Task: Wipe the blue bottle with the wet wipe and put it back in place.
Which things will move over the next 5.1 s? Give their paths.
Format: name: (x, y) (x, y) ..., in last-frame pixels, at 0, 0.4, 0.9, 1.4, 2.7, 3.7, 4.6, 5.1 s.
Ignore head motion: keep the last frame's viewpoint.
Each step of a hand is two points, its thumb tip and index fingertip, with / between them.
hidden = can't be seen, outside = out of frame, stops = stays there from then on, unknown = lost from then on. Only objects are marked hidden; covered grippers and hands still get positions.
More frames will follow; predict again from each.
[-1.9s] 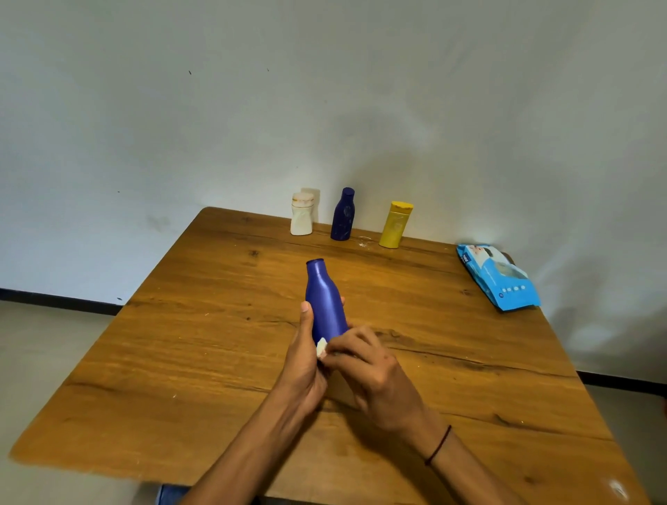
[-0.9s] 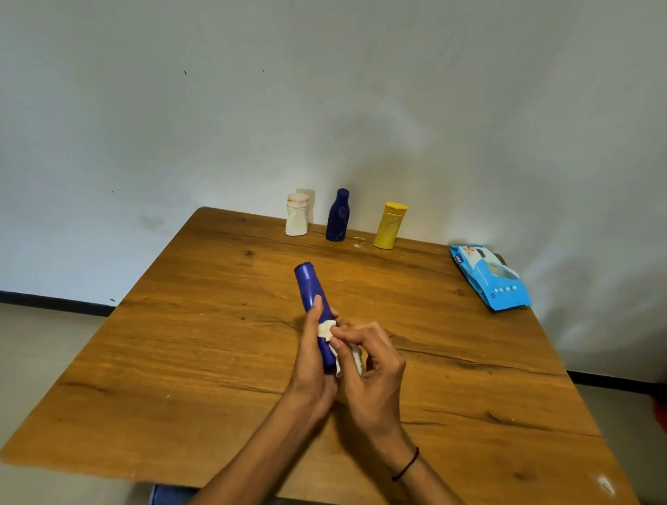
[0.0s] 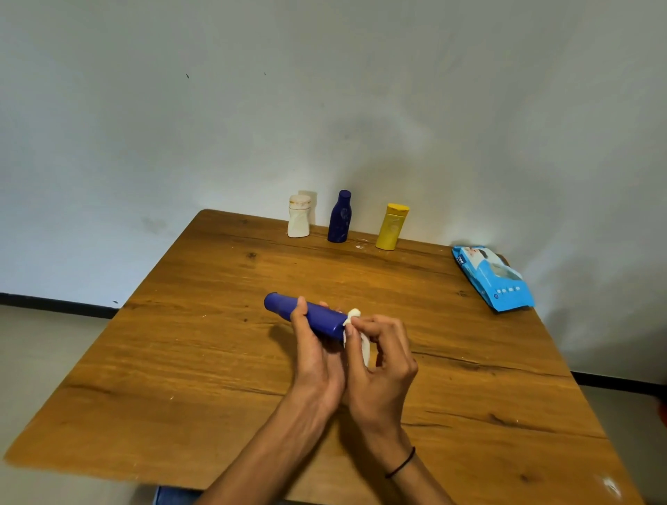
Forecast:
blue plastic bottle: (310, 314) (308, 314) (337, 318) (326, 304) (344, 334) (342, 321) (341, 322) (347, 333)
white wet wipe: (355, 323) (356, 328) (353, 310) (329, 347) (337, 312) (345, 288) (344, 292) (353, 291)
left hand: (307, 296)/(328, 309) (307, 295)/(328, 308) (330, 305)/(360, 306) (314, 289)/(346, 285) (321, 311)/(368, 320) (327, 303)/(359, 317) (334, 302)/(351, 293) (349, 327)/(366, 313)
right hand: (355, 329)/(355, 327) (354, 329)/(355, 332) (355, 316)/(355, 314) (343, 351)/(337, 351) (345, 323)/(344, 315) (350, 289)/(352, 291) (351, 300)/(352, 296) (354, 295)/(357, 295)

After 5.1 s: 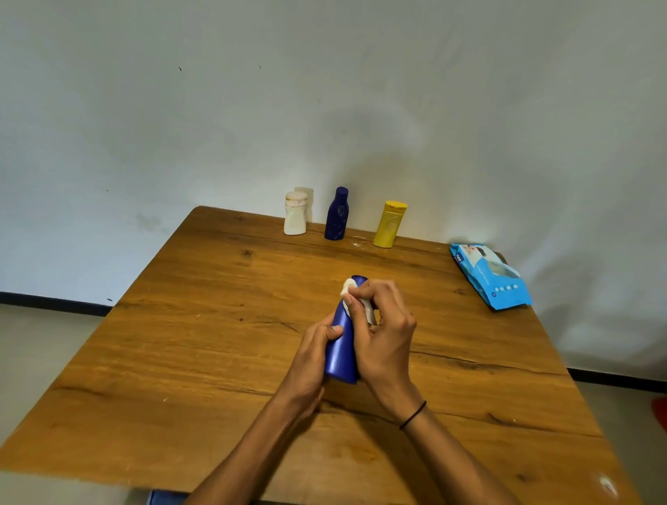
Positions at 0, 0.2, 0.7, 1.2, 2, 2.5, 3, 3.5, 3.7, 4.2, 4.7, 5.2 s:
blue plastic bottle: (344, 333) (341, 331) (346, 322) (343, 321) (341, 315) (342, 321) (337, 329) (331, 324) (329, 309) (327, 313) stops
white wet wipe: (350, 291) (340, 298) (350, 275) (352, 281) (360, 286) (345, 282) (337, 283) (359, 302) (358, 311) (357, 288) (358, 289) (361, 298)
left hand: (346, 327)/(363, 313) (335, 322)/(351, 315) (355, 322)/(360, 309) (355, 321)/(359, 307) (350, 319)/(354, 303) (336, 307)/(350, 295) (331, 309)/(353, 342) (324, 302)/(340, 333) (330, 310)/(333, 305) (334, 325)/(331, 305) (332, 329)/(327, 308) (329, 328)/(322, 308)
right hand: (352, 295)/(354, 295) (345, 304)/(346, 301) (356, 291)/(355, 278) (357, 294)/(356, 280) (361, 288)/(360, 285) (355, 289)/(354, 281) (342, 294)/(349, 277) (351, 292)/(353, 274) (360, 295)/(364, 285) (370, 293)/(362, 277) (371, 306)/(362, 288) (373, 315)/(364, 296)

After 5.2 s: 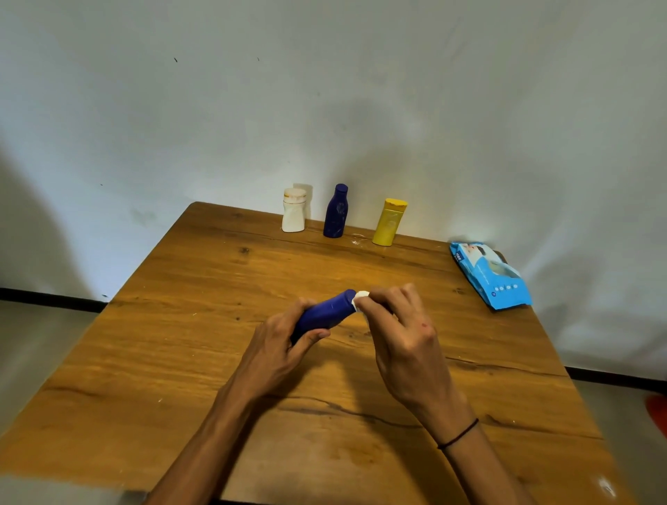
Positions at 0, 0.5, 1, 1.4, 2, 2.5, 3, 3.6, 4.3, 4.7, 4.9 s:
blue plastic bottle: (321, 317) (323, 321) (340, 342) (335, 339) (336, 325) (338, 326) (339, 317) (339, 311) (346, 320) (337, 311) (333, 311)
white wet wipe: (361, 299) (364, 305) (364, 330) (363, 320) (343, 291) (336, 308) (327, 353) (335, 320) (347, 294) (336, 350) (330, 347)
left hand: (328, 329)/(321, 309) (329, 333)/(323, 313) (339, 340)/(354, 339) (334, 335)/(350, 342) (345, 327)/(347, 320) (319, 308)/(350, 316) (316, 292)/(346, 314) (328, 291)/(358, 294) (329, 297)/(357, 309) (327, 290)/(344, 309) (326, 290)/(346, 307)
right hand: (373, 316)/(364, 298) (375, 312)/(368, 295) (348, 307)/(345, 294) (349, 307)/(341, 288) (351, 308)/(349, 291) (354, 316)/(348, 306) (337, 358)/(334, 351) (353, 334)/(344, 321) (362, 303)/(357, 290) (352, 356)/(342, 350) (349, 350)/(340, 344)

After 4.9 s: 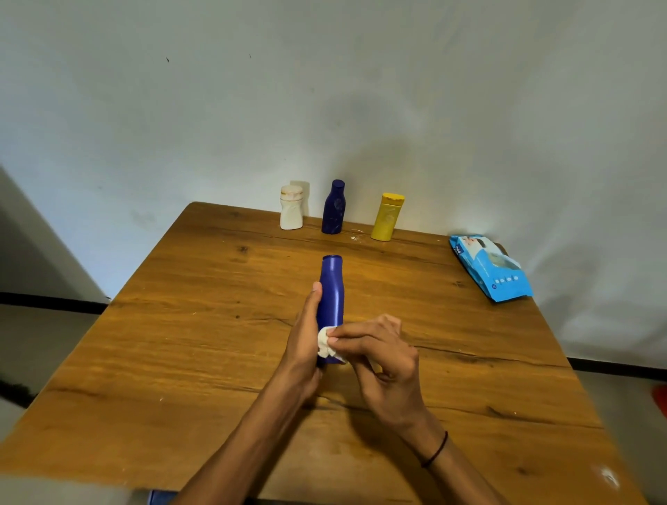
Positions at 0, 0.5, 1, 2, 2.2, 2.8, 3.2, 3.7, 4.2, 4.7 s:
blue plastic bottle: (330, 307) (343, 322) (334, 305) (345, 307) (341, 298) (348, 266) (361, 223) (428, 199) (437, 213) (430, 222)
white wet wipe: (327, 343) (344, 278) (334, 319) (357, 300) (360, 318) (376, 293) (381, 276) (397, 268) stops
left hand: (322, 285)/(344, 303) (355, 300)/(360, 294) (317, 283)/(346, 281) (341, 272)/(344, 284) (351, 273)/(350, 271) (346, 250)/(340, 237) (365, 221)/(356, 205) (430, 203)/(429, 180) (431, 216)/(443, 197) (423, 221)/(440, 205)
right hand: (346, 345)/(337, 340) (359, 290)/(356, 279) (352, 327)/(342, 320) (359, 298)/(357, 290) (358, 316)/(356, 312) (375, 292)/(379, 286) (385, 275)/(391, 268) (398, 265)/(401, 259) (397, 262)/(402, 254) (401, 260)/(407, 253)

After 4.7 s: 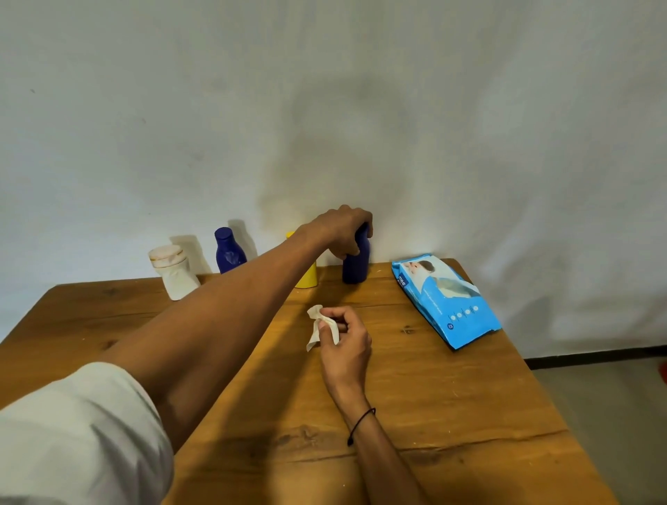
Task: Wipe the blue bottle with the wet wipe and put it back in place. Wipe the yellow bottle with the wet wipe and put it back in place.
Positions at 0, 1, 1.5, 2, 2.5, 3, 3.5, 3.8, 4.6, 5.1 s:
white wet wipe: (320, 326) (320, 325) (323, 323) (317, 320) (298, 327) (265, 327) (267, 318) (254, 369) (272, 350) (275, 343)
yellow plastic bottle: (306, 274) (306, 274) (303, 261) (265, 323) (252, 347) (261, 361) (273, 363) (264, 357) (277, 353) (277, 352)
left hand: (349, 255)/(366, 231) (328, 220)/(319, 212) (303, 240)/(308, 226) (235, 292)/(232, 281) (240, 304)/(239, 295) (251, 316)/(252, 305) (258, 322)/(260, 312) (253, 320)/(251, 311) (253, 325)/(248, 324) (251, 321)/(248, 318)
right hand: (322, 319)/(326, 309) (322, 318)/(325, 307) (327, 317)/(330, 305) (323, 314)/(330, 301) (305, 322)/(304, 308) (274, 334)/(257, 323) (273, 330)/(270, 313) (263, 364)/(251, 367) (287, 352)/(271, 350) (291, 347)/(275, 348)

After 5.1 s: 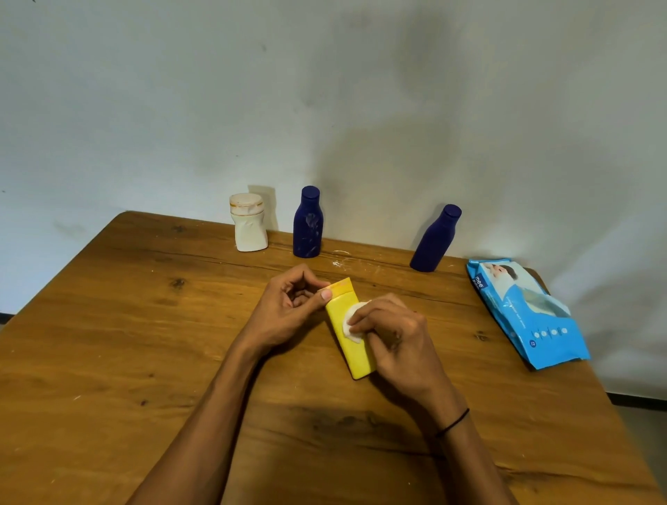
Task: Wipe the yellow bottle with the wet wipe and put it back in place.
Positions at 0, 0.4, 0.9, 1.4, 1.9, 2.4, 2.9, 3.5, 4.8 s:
white wet wipe: (352, 321) (368, 301) (367, 309) (368, 308) (351, 302) (334, 266) (276, 305) (287, 302) (307, 286)
yellow plastic bottle: (351, 330) (342, 306) (324, 286) (326, 280) (297, 266) (311, 271) (304, 266) (308, 270) (316, 273)
left hand: (329, 292)/(325, 288) (308, 271)/(305, 267) (287, 260)/(282, 257) (311, 267)/(313, 258) (291, 273)/(323, 258) (294, 275)/(337, 281) (287, 267)/(331, 273) (295, 274)/(332, 279) (294, 274)/(325, 280)
right hand: (367, 329)/(354, 326) (373, 305)/(372, 293) (327, 328)/(360, 286) (331, 325)/(365, 286) (354, 309)/(361, 282) (354, 285)/(349, 255) (288, 325)/(283, 304) (300, 324)/(294, 300) (325, 304)/(316, 284)

